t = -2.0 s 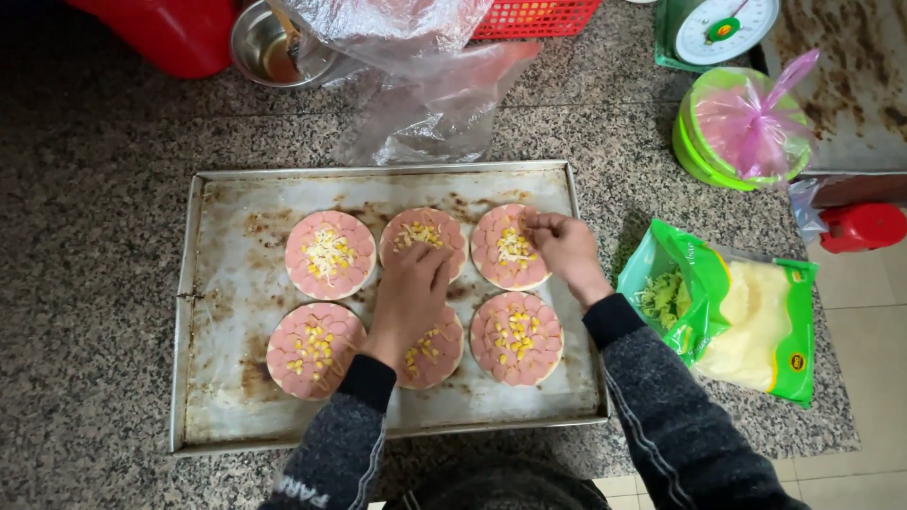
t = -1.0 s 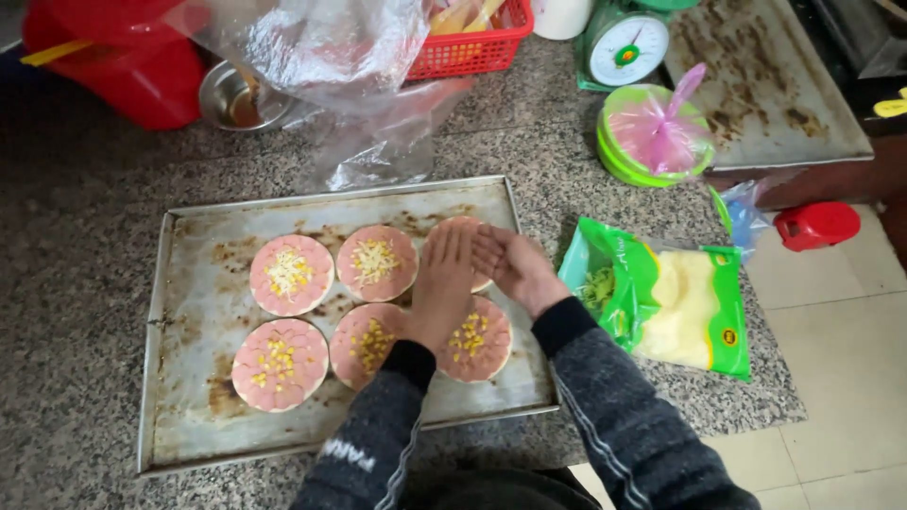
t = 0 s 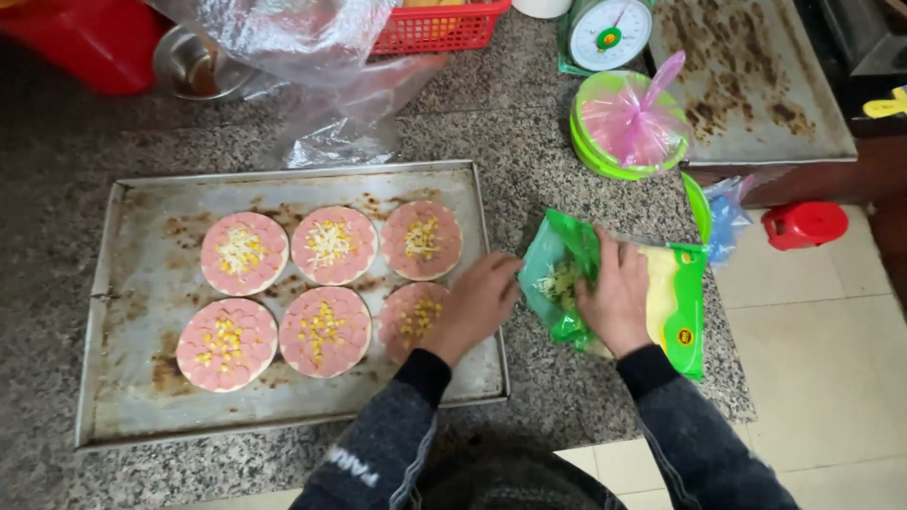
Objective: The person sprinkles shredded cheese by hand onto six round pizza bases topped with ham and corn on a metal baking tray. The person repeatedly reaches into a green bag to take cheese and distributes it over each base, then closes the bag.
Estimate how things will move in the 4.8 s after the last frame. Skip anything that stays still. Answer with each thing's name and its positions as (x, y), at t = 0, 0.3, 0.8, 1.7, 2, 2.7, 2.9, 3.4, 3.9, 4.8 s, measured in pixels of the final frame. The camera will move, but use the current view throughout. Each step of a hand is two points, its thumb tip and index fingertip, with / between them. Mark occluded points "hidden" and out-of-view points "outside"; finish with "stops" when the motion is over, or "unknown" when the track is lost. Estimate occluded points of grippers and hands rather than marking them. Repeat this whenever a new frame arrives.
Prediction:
handful of shredded cheese: hidden hidden (568, 267) (422, 237) (425, 241) (429, 243) (429, 245) (427, 245) (424, 238) (429, 229)
left hand: (519, 285)/(528, 266) (566, 303)/(562, 278) (560, 267)/(565, 263) (437, 231)/(444, 217) (430, 223)/(438, 216) (429, 226)/(432, 221) (427, 226)/(430, 223) (430, 232)/(434, 221) (411, 226)/(423, 222) (427, 229)/(435, 216)
right hand: (584, 283)/(600, 227) (599, 295)/(604, 258) (599, 292)/(602, 253) (420, 218)/(423, 223) (429, 227)/(431, 226) (428, 229)/(433, 232) (425, 232)/(429, 233) (429, 231)/(430, 234) (437, 241)/(438, 236) (419, 205)/(423, 209)

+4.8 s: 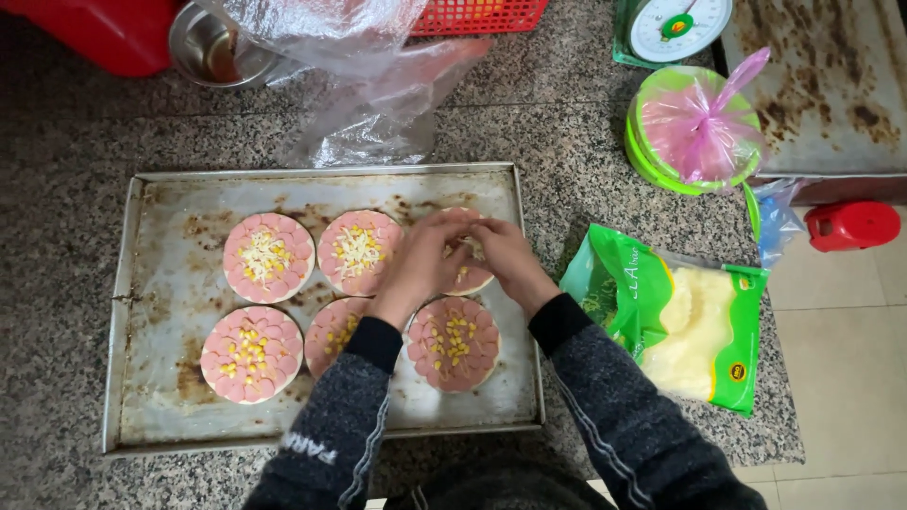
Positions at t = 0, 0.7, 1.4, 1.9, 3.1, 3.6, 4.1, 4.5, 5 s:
handful of shredded cheese: (469, 246) (496, 249) (498, 259) (483, 260) (499, 292) (471, 349) (461, 350) stops
left hand: (468, 249)/(477, 234) (434, 240)/(441, 239) (453, 270)/(455, 261) (477, 255)/(472, 254) (454, 256)/(463, 243) (479, 353)/(486, 338) (457, 345)/(461, 340) stops
right hand: (460, 221)/(462, 221) (492, 232)/(484, 232) (488, 246)/(485, 241) (474, 239)/(473, 240) (495, 279)/(485, 276) (465, 343)/(457, 337) (467, 340)/(471, 345) (466, 340)/(468, 340) (461, 345)/(465, 336)

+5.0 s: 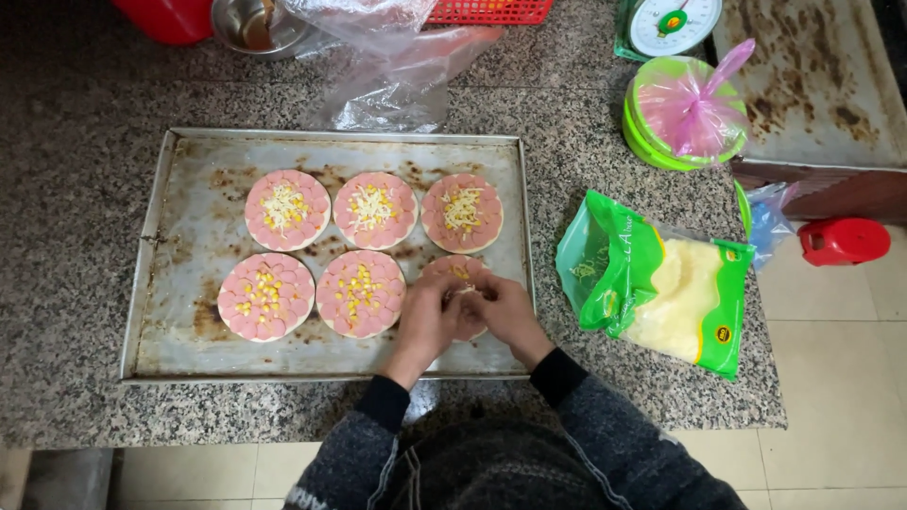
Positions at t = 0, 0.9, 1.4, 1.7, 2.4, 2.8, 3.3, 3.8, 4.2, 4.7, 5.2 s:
left hand: (464, 295)/(465, 286) (455, 279)/(463, 271) (449, 280)/(457, 270) (448, 299)/(453, 295) (449, 311)/(456, 307) (458, 315)/(463, 310) (471, 309)/(477, 265) (468, 327)/(480, 279) (463, 319)/(471, 272) (599, 259)/(602, 252) (601, 262)/(599, 250)
right hand: (462, 296)/(466, 291) (473, 289)/(470, 275) (481, 280)/(474, 273) (483, 289)/(472, 278) (493, 270)/(474, 260) (500, 258)/(473, 260) (504, 249)/(469, 262) (518, 248)/(473, 264) (506, 260)/(481, 266) (635, 284)/(654, 243) (642, 284)/(661, 249)

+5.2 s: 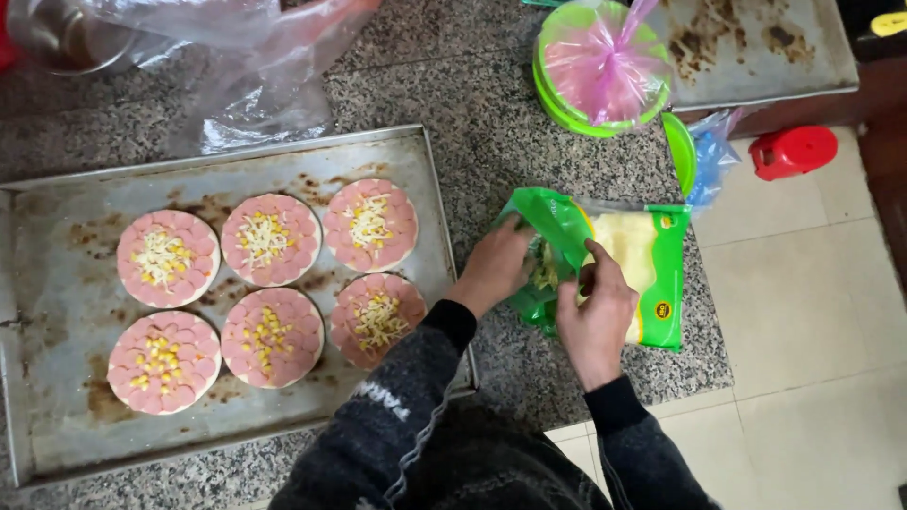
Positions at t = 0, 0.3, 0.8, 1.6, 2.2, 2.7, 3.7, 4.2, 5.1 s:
left hand: (532, 259)/(529, 244) (524, 258)/(526, 259) (515, 258)/(510, 279) (386, 305)/(393, 300) (355, 326)/(371, 316) (354, 315)/(375, 298) (358, 332)/(366, 327) (232, 364)/(237, 355) (271, 363)/(259, 333)
right hand: (573, 283)/(589, 242) (568, 285)/(583, 245) (552, 285)/(566, 248) (382, 288)/(386, 281) (407, 320)/(400, 307) (412, 309)/(402, 295) (418, 303)/(401, 296) (276, 312)/(274, 326) (341, 277)/(352, 271)

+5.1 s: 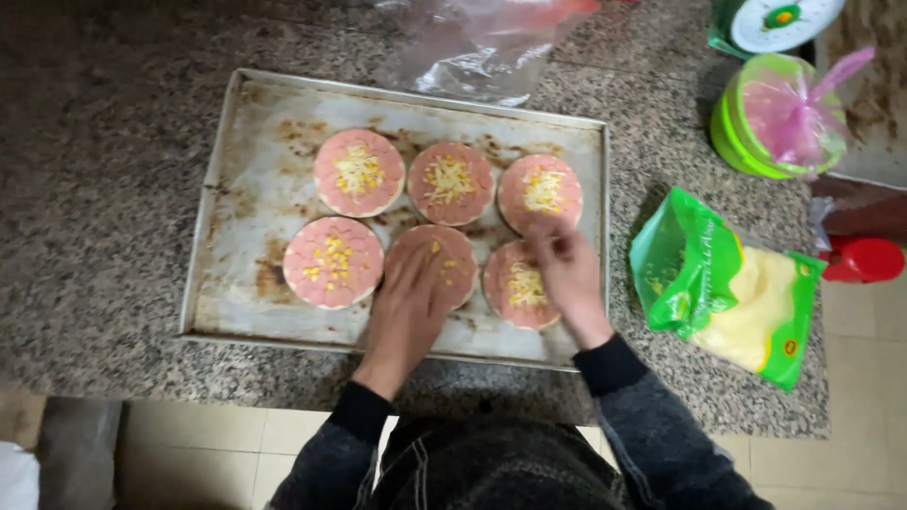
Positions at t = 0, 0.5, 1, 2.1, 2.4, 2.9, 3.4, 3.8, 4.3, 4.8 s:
green bag of shredded cheese: (726, 288) (729, 294) (737, 299) (745, 298) (732, 294) (726, 298) (723, 297) (725, 296) (720, 291) (720, 291)
clump of shredded cheese: hidden hidden hidden (676, 273) (668, 267) (660, 264) (664, 267) (657, 251) (573, 270) (447, 273)
left hand: (443, 284)/(442, 253) (630, 301)/(642, 285) (689, 274)/(686, 280) (683, 266)/(676, 255) (669, 260)/(662, 250) (657, 260)/(655, 247) (661, 264)/(657, 255) (668, 256)/(663, 240) (591, 273)/(598, 251) (452, 269)/(460, 259)
right hand: (527, 226)/(528, 226) (727, 296)/(752, 255) (740, 303)/(774, 261) (727, 285)/(705, 262) (683, 281)/(687, 261) (681, 273)/(684, 264) (681, 267)/(688, 261) (678, 270)/(687, 248) (583, 256)/(561, 250) (452, 263)/(449, 256)

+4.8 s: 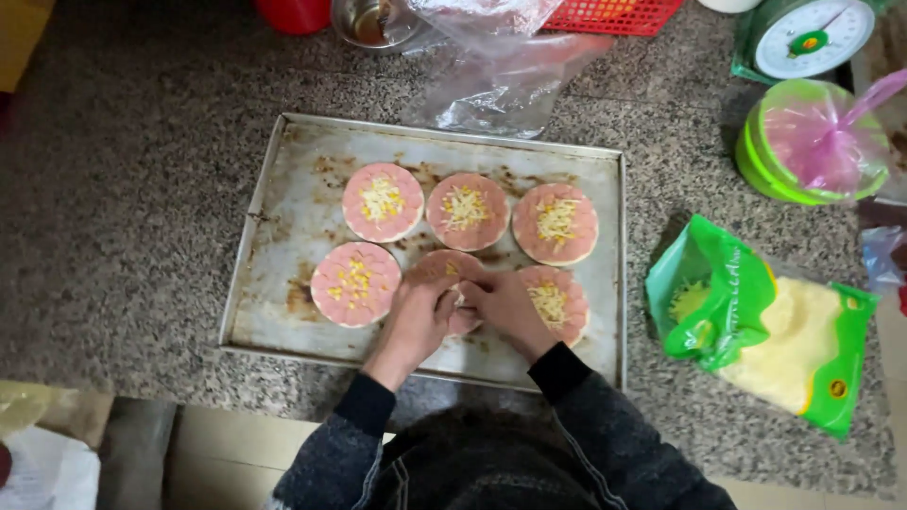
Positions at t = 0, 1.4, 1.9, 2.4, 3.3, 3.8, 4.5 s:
left hand: (459, 290)/(468, 281) (445, 278)/(452, 275) (444, 282)/(451, 277) (449, 282)/(447, 279) (442, 284)/(445, 284) (437, 276)/(459, 261) (430, 284)/(451, 271)
right hand: (466, 286)/(465, 280) (440, 280)/(443, 279) (444, 281)/(446, 280) (443, 281)/(442, 279) (451, 290)/(454, 284) (464, 285)/(461, 268) (460, 296)/(459, 285)

